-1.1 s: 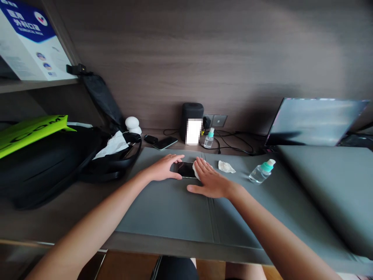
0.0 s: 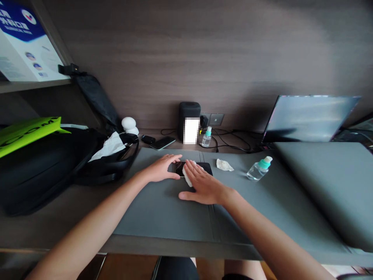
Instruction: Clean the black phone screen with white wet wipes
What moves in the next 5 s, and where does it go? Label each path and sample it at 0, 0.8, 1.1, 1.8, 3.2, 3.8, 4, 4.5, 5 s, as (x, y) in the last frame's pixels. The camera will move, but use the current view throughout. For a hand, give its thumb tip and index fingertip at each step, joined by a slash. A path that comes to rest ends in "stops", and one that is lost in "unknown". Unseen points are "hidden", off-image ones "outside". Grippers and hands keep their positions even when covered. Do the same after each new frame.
white wet wipe: (187, 176) (190, 168) (185, 175) (193, 168) (189, 175) (196, 172) (183, 167) (183, 167) (199, 170)
right hand: (180, 196)/(183, 165) (177, 187)/(185, 161) (175, 197)/(181, 165) (181, 187)/(189, 162) (178, 193)/(185, 164) (183, 190)/(192, 163) (168, 189)/(182, 160) (170, 189)/(181, 161) (189, 190)/(195, 162)

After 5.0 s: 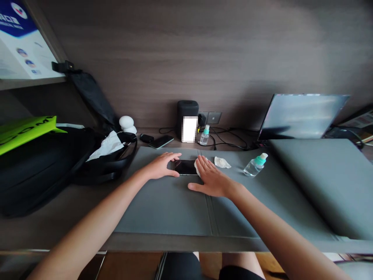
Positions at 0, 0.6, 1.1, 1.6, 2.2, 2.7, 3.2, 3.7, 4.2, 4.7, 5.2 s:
white wet wipe: (198, 166) (193, 172) (178, 169) (184, 164) (182, 163) (191, 164) (200, 171) (185, 163) (183, 173) (193, 171) (195, 166)
right hand: (189, 185)/(194, 159) (182, 195)/(188, 164) (167, 193)/(176, 162) (171, 183)/(184, 157) (168, 182)/(181, 157) (180, 179)/(188, 156) (186, 190)/(197, 164) (174, 182)/(183, 157) (174, 194)/(182, 164) (180, 188)/(189, 163) (183, 183)/(192, 159)

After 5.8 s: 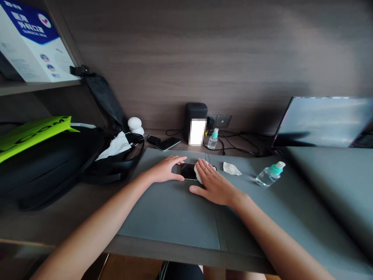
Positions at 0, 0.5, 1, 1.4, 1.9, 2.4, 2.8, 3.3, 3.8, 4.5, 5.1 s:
white wet wipe: (198, 172) (204, 173) (197, 173) (190, 172) (184, 172) (185, 171) (196, 176) (205, 174) (201, 172) (201, 174) (194, 173)
right hand: (188, 190)/(193, 165) (204, 172)/(199, 166) (196, 175)/(194, 178) (190, 176)/(188, 179) (185, 172)/(187, 178) (184, 169)/(184, 174) (195, 171)/(196, 177) (205, 171)/(204, 175) (202, 168)/(199, 171) (202, 169)/(200, 173) (196, 170)/(195, 174)

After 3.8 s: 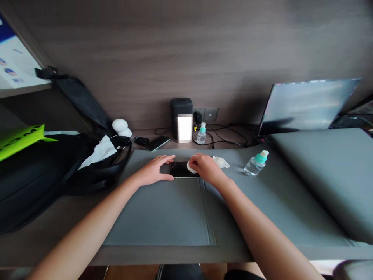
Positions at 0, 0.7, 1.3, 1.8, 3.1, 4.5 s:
white wet wipe: (191, 167) (191, 169) (184, 169) (183, 165) (172, 170) (188, 164)
right hand: (192, 163)/(190, 166) (191, 164)/(190, 168) (185, 165)/(185, 170) (184, 165)/(185, 170) (173, 166)/(173, 170) (188, 161)/(187, 165)

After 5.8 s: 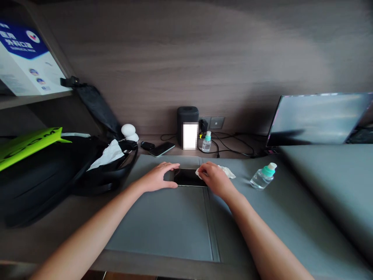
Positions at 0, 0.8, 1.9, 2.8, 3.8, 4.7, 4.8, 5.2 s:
white wet wipe: (199, 173) (201, 179) (216, 184) (226, 190) stops
left hand: (176, 185)/(180, 166) (176, 184)/(180, 166) (176, 184)/(180, 166) (175, 187)/(179, 161) (175, 186)/(181, 162) (175, 186)/(180, 161) (176, 185)/(180, 161) (177, 181)/(179, 158)
right hand: (200, 172)/(197, 174) (203, 181)/(201, 184) (219, 187)/(219, 189) (168, 177)/(174, 170) (166, 176)/(175, 169) (167, 175)/(175, 169) (167, 175)/(175, 169) (170, 178)/(174, 166)

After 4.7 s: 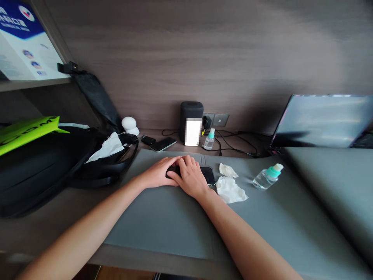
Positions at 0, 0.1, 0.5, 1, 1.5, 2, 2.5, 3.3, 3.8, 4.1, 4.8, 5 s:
white wet wipe: (231, 190) (231, 190) (231, 190) (231, 190) (231, 190) (227, 189) (224, 189) (199, 178) (198, 174) (195, 173) (181, 176) (195, 179)
left hand: (176, 181)/(182, 157) (177, 181)/(182, 157) (179, 177)/(182, 154) (172, 156)/(172, 153) (167, 152)/(170, 152) (173, 164)/(171, 150) (175, 166)/(175, 154) (182, 183)/(183, 164) (181, 184)/(185, 163) (180, 183)/(184, 163) (175, 185)/(183, 160) (178, 185)/(182, 161)
right hand: (168, 171)/(176, 165) (168, 171)/(176, 164) (172, 174)/(176, 161) (184, 168)/(187, 154) (186, 166)/(198, 146) (201, 173)/(205, 158) (221, 195)/(220, 185) (197, 189)/(197, 169) (193, 197)/(194, 169) (185, 198)/(190, 169) (168, 207)/(175, 174) (186, 204)/(189, 174)

